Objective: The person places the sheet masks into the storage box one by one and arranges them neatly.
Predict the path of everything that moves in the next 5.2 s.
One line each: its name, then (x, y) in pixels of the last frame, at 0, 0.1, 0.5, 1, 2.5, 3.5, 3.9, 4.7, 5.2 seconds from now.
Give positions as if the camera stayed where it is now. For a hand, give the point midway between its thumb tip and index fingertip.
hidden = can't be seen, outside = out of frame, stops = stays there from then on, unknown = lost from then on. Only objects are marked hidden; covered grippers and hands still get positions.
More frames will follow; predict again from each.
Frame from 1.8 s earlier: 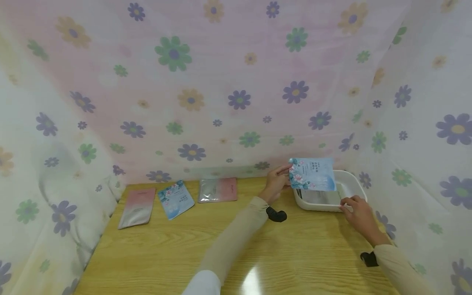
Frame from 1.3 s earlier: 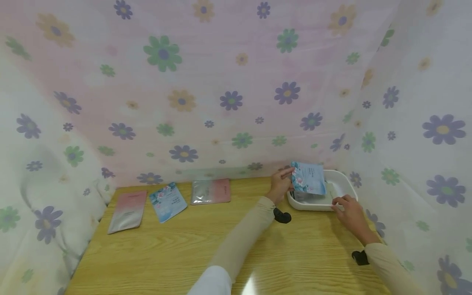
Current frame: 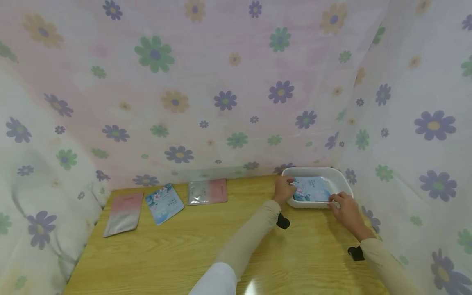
pink and silver sheet mask packet: (208, 192) (208, 192) (208, 192) (208, 192) (208, 192) (208, 192) (209, 193) (217, 200) (218, 200)
left hand: (300, 184) (301, 185) (301, 188) (282, 190) (214, 187) (195, 192) (197, 194) (204, 200) (206, 199)

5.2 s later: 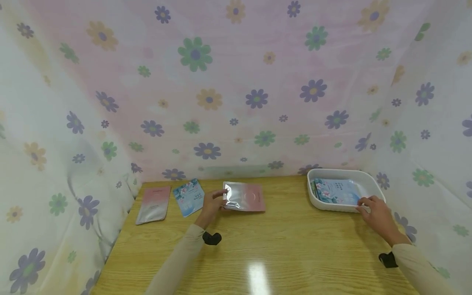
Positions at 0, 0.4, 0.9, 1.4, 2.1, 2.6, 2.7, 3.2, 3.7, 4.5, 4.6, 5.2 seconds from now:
pink and silver sheet mask packet: (243, 197) (248, 194) (254, 196) (265, 196) (288, 192) (303, 187) (306, 186) (321, 182) (328, 181) (339, 187) (339, 188) (342, 191)
left hand: (231, 196) (235, 195) (241, 194) (251, 191) (271, 186) (287, 181) (290, 179) (306, 176) (315, 176) (328, 181) (328, 182) (325, 184)

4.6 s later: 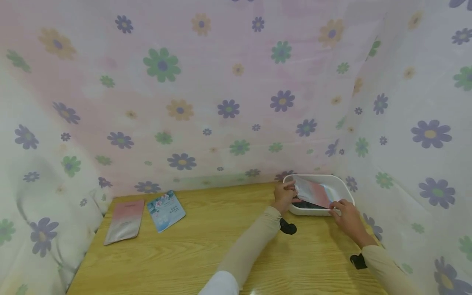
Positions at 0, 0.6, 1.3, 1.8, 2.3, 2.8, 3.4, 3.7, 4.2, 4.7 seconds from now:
left hand: (302, 187) (299, 189) (283, 192) (263, 195) (239, 196) (215, 206) (182, 216) (166, 217) (158, 218) (165, 220)

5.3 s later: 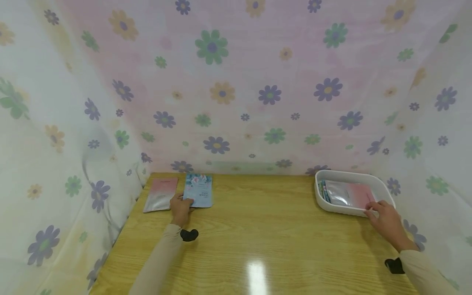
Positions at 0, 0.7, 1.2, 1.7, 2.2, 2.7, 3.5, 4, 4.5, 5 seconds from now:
blue floral sheet mask packet: (198, 190) (199, 192) (213, 195) (228, 193) (243, 197) (252, 197) (281, 193) (296, 192) (310, 188) (325, 185)
left hand: (193, 196) (190, 195) (201, 189) (214, 189) (230, 187) (241, 186) (267, 183) (282, 181) (296, 176) (312, 173)

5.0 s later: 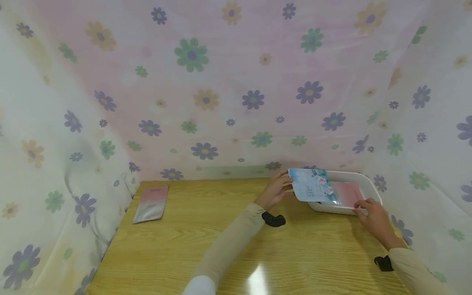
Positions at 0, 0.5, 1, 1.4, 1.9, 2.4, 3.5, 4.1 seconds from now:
blue floral sheet mask packet: (312, 185) (322, 183) (329, 186) (332, 190) (336, 192) (341, 194) stops
left hand: (299, 174) (310, 171) (320, 174) (326, 176) (328, 182) (331, 188) (297, 191) (270, 188)

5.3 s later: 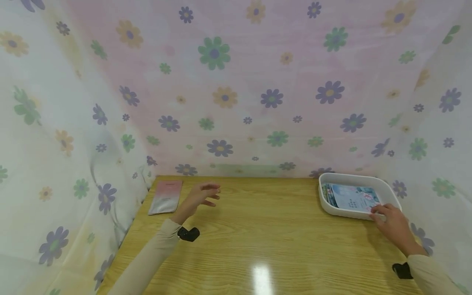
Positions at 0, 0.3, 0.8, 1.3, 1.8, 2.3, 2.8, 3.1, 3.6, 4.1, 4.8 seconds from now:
left hand: (223, 189) (208, 190) (183, 192) (166, 195) (153, 206) (153, 212) stops

